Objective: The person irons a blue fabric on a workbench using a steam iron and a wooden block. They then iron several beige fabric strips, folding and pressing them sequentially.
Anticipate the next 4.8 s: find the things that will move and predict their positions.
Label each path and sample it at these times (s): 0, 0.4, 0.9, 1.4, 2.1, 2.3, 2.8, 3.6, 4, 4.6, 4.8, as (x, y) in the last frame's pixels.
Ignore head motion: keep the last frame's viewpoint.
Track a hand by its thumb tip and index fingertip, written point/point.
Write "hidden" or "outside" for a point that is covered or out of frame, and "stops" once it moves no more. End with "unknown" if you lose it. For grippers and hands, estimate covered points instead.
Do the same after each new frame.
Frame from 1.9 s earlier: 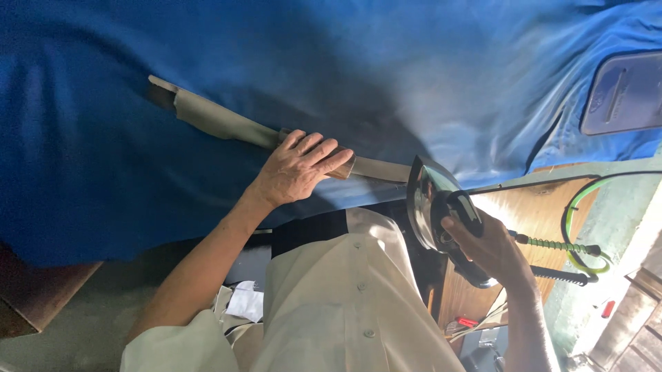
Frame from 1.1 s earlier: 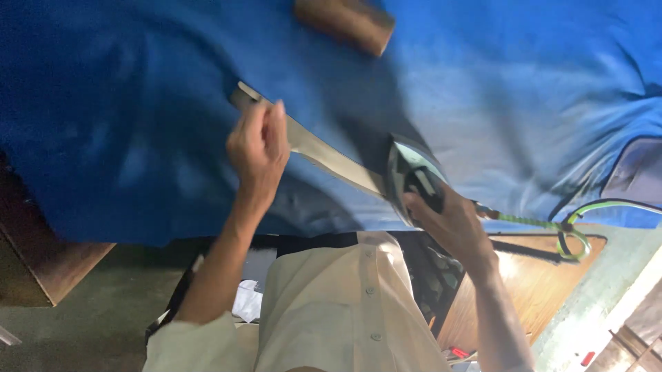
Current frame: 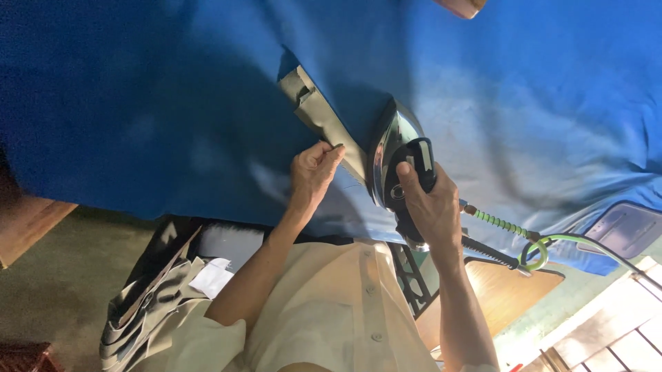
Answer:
black and silver steam iron: (401, 174) (402, 175) (387, 174) (383, 176) (377, 176) (374, 178) (374, 174) (365, 177) (363, 171) (353, 157) (350, 158)
long beige fabric strip: (357, 165) (356, 164) (341, 143) (338, 137) (336, 135) (332, 129) (334, 133) (320, 112) (323, 120) (311, 98) (308, 100)
left hand: (341, 152)/(338, 165) (340, 151)/(338, 163) (336, 150)/(329, 150) (335, 150)/(329, 148) (331, 150)/(331, 149) (331, 146)/(327, 145) (325, 135)/(326, 139) (323, 120)/(313, 131) (312, 118)/(311, 128) (305, 105)/(306, 120) (293, 93)/(298, 118)
right hand: (402, 158)/(411, 189) (405, 161)/(410, 193) (372, 183)/(391, 196) (365, 191)/(388, 196) (366, 184)/(385, 197) (356, 191)/(380, 199) (363, 179)/(384, 196) (348, 194)/(374, 197) (344, 185)/(367, 181) (323, 179)/(355, 191) (323, 179)/(355, 191)

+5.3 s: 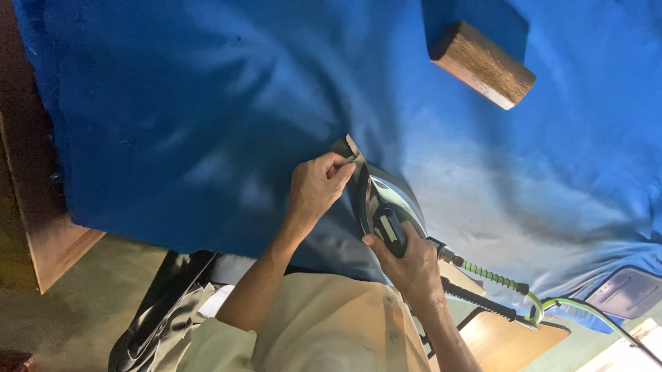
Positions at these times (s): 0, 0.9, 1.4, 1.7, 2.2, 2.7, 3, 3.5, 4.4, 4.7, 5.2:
black and silver steam iron: (391, 217) (385, 212) (385, 212) (388, 213) (386, 213) (383, 212) (378, 208) (380, 213) (371, 236) (404, 279) (411, 252)
wooden pressing block: (483, 65) (483, 65) (483, 65) (483, 65) (483, 65) (483, 65) (483, 65) (483, 65) (372, 143) (351, 174) (348, 161)
long beige fabric strip: (357, 160) (351, 152) (353, 151) (353, 151) (352, 152) (351, 152) (422, 233) stops
left hand: (352, 165)/(349, 179) (339, 162)/(339, 164) (346, 163)/(341, 169) (346, 162)/(342, 170) (343, 160)/(341, 164) (332, 154)/(324, 158) (320, 154)/(318, 155) (413, 122)/(409, 120) (388, 188)/(432, 168) (369, 213)/(396, 200) (371, 195)/(405, 174)
right hand: (366, 237)/(394, 250) (356, 234)/(385, 240) (355, 234)/(389, 246) (361, 233)/(388, 248) (360, 230)/(381, 237) (357, 241)/(382, 238) (347, 228)/(376, 242) (335, 218)/(361, 228) (328, 239)/(348, 243) (365, 293)/(384, 284) (375, 269)/(403, 264)

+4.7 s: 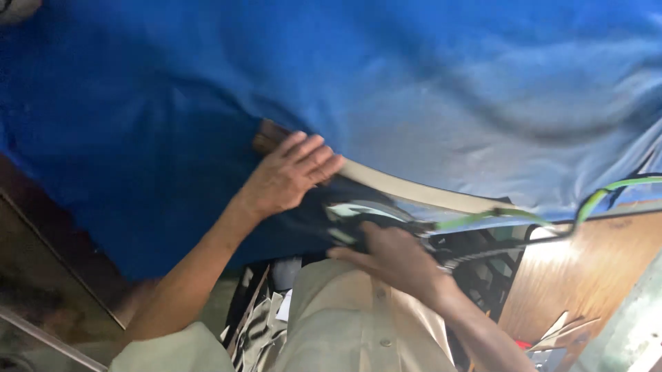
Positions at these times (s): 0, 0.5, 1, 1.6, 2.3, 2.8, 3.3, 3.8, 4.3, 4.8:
black and silver steam iron: (378, 229) (380, 200) (436, 232) (591, 178) (617, 130) (600, 142) (544, 212) (472, 273) (444, 239) (459, 233)
wooden pressing block: (295, 152) (286, 142) (339, 160) (391, 199) hidden hidden hidden hidden hidden hidden
long beige fabric strip: (381, 182) (381, 182) (381, 182) (381, 182) (338, 164) (267, 150) (262, 147) (253, 140) (256, 146) (248, 140)
left hand: (323, 181)/(341, 157) (321, 162)/(329, 129) (367, 180)/(386, 159) (421, 203)/(430, 203) (343, 159)/(314, 128) (392, 200)/(385, 194) (377, 171)/(376, 184) (386, 168)/(381, 174) (372, 178)/(379, 175) (391, 177)/(379, 182)
right hand: (332, 257)/(365, 241) (349, 231)/(384, 215) (389, 262)/(414, 248) (607, 132)/(602, 183) (637, 86)/(616, 108) (635, 78)/(616, 117) (533, 186)/(543, 193) (422, 268)/(449, 243) (416, 231)/(447, 225) (429, 227)/(458, 223)

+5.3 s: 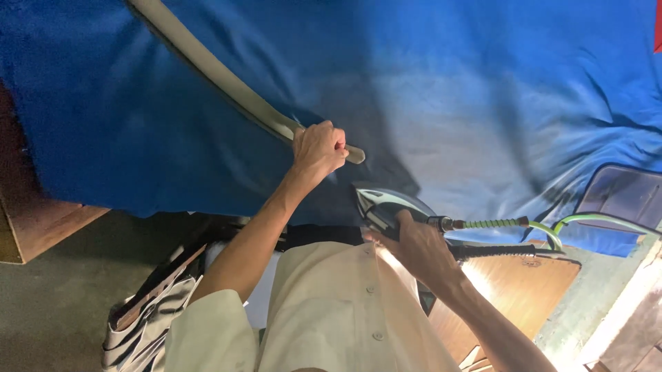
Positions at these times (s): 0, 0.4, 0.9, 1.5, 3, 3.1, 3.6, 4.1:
black and silver steam iron: (398, 215) (382, 187) (381, 182) (410, 206) (588, 213) stops
wooden pressing block: hidden hidden outside (339, 52) outside stops
long beige fabric strip: (222, 80) (228, 83) (224, 72) (224, 72) (286, 138) (322, 165) (382, 319) (396, 350)
left hand: (340, 151)/(337, 155) (339, 148)/(336, 153) (307, 35)/outside (350, 76)/(371, 32) (351, 174)/(333, 175) (360, 218)/(351, 219) (394, 364)/(394, 357) outside
right hand: (367, 233)/(397, 231) (357, 207)/(387, 208) (348, 200)/(380, 205) (440, 218)/(398, 208) unknown

